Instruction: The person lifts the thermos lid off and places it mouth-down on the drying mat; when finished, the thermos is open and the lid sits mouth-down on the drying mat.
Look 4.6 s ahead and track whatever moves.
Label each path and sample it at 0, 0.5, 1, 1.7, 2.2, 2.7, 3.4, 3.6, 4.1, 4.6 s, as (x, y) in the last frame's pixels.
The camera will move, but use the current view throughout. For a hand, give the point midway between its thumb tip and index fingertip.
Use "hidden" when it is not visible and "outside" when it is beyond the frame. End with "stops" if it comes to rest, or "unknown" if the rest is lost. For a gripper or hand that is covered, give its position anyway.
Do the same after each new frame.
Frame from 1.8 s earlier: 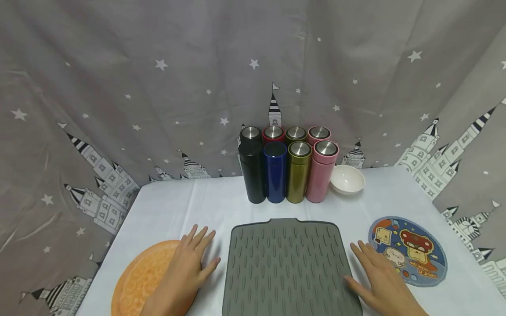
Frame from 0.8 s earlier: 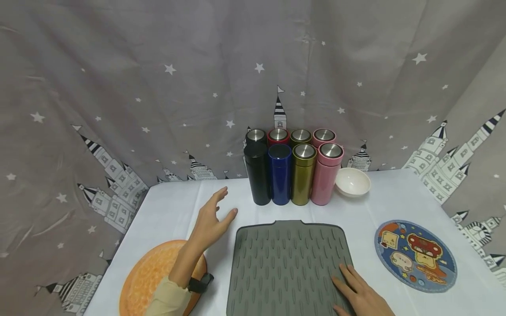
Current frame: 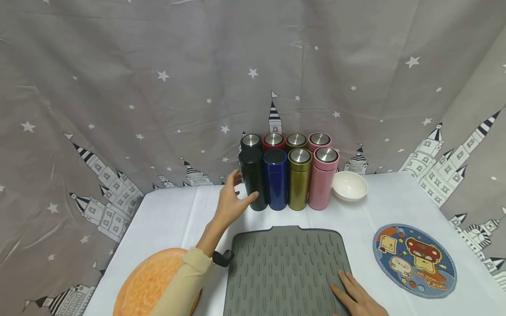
black thermos body: (255, 184) (254, 186) (253, 189) (250, 207) (250, 235) (251, 247) (245, 252) (243, 249) (243, 248) (240, 252)
glossy black thermos lid: (251, 157) (249, 161) (246, 171) (270, 194) (290, 233) (297, 248) (288, 245) (289, 246) (293, 247) (288, 249)
left hand: (238, 181) (245, 178) (246, 183) (248, 205) (256, 232) (261, 243) (252, 246) (254, 244) (254, 243) (251, 247)
right hand: (318, 299) (319, 300) (318, 297) (319, 298) (315, 253) (284, 236) (271, 242) (278, 225) (271, 237) (268, 250)

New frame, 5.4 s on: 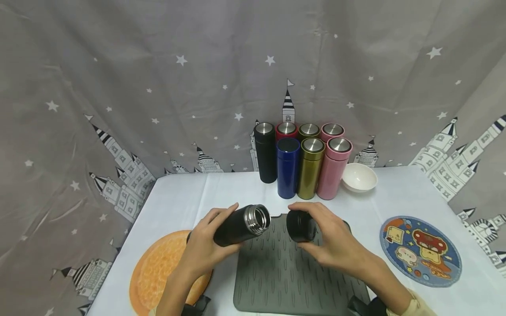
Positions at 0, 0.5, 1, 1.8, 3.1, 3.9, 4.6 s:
black thermos body: (234, 227) (209, 211) (183, 193) (156, 166) stops
glossy black thermos lid: (300, 226) (282, 229) (266, 235) (260, 236) stops
left hand: (231, 224) (206, 210) (177, 192) (151, 163) (147, 163) (198, 169) (242, 155)
right hand: (284, 226) (265, 230) (252, 233) (246, 236) (247, 235) (263, 242) (300, 254)

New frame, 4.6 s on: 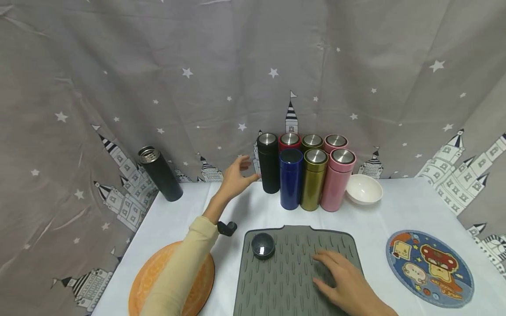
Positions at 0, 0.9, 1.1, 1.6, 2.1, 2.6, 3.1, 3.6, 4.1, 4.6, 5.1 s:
black thermos body: (270, 168) (269, 168) (268, 171) (258, 178) (256, 194) (263, 224) (263, 235) (257, 244) (253, 251) (245, 252) (195, 233)
black thermos lid with silver top: (267, 141) (267, 142) (265, 147) (253, 160) (275, 184) (303, 224) (313, 241) (304, 243) (299, 249) (308, 255) (287, 275)
left hand: (245, 165) (258, 159) (260, 163) (250, 166) (255, 190) (266, 222) (272, 234) (266, 241) (262, 250) (242, 253) (190, 225)
right hand: (302, 268) (330, 310) (330, 311) (329, 306) (331, 305) (320, 251) (297, 230) (290, 245) (286, 254) (295, 256) (273, 276)

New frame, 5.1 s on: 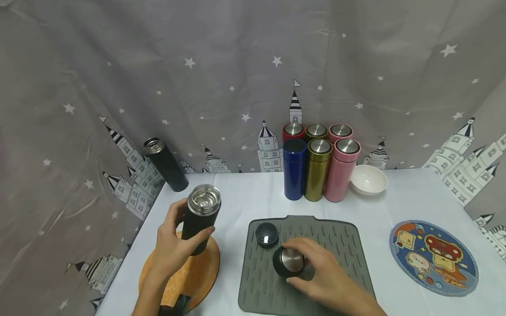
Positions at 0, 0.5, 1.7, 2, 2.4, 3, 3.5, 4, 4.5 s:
black thermos body: (199, 220) (166, 204) (153, 185) stops
black thermos lid with silver top: (289, 262) (275, 272) (268, 270) stops
left hand: (195, 214) (157, 198) (138, 178) (141, 180) (141, 186) (154, 180) (205, 177) (238, 173) (270, 167)
right hand: (275, 262) (260, 274) (253, 271) (253, 271) (257, 271) (296, 264) (337, 271) (341, 288) (342, 291)

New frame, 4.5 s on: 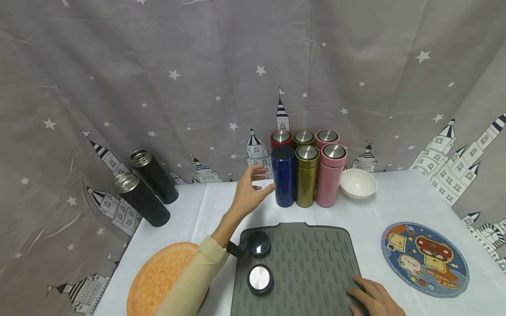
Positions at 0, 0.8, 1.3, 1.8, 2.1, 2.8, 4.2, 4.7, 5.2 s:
blue thermos body: (284, 182) (282, 183) (279, 193) (279, 199) (276, 207) (271, 216) (258, 221) (256, 227) (247, 219)
blue thermos lid: (283, 155) (280, 159) (276, 172) (296, 191) (308, 206) (316, 223) (308, 235) (303, 233) (313, 228)
left hand: (259, 175) (273, 172) (271, 179) (279, 195) (284, 205) (288, 218) (277, 226) (273, 228) (246, 218)
right hand: (337, 299) (336, 297) (335, 297) (330, 258) (318, 230) (295, 214) (287, 223) (280, 239) (291, 234)

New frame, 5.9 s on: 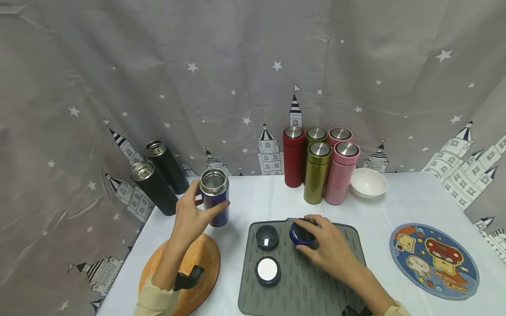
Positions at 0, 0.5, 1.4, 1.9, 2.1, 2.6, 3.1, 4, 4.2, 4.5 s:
blue thermos body: (216, 198) (188, 177) (189, 168) stops
blue thermos lid: (303, 233) (297, 238) (293, 237) stops
left hand: (210, 190) (181, 171) (177, 159) (177, 161) (177, 162) (190, 179) (233, 166) (278, 152) (282, 153) (283, 154)
right hand: (286, 234) (281, 239) (278, 237) (278, 237) (278, 236) (293, 239) (316, 260) (336, 283) stops

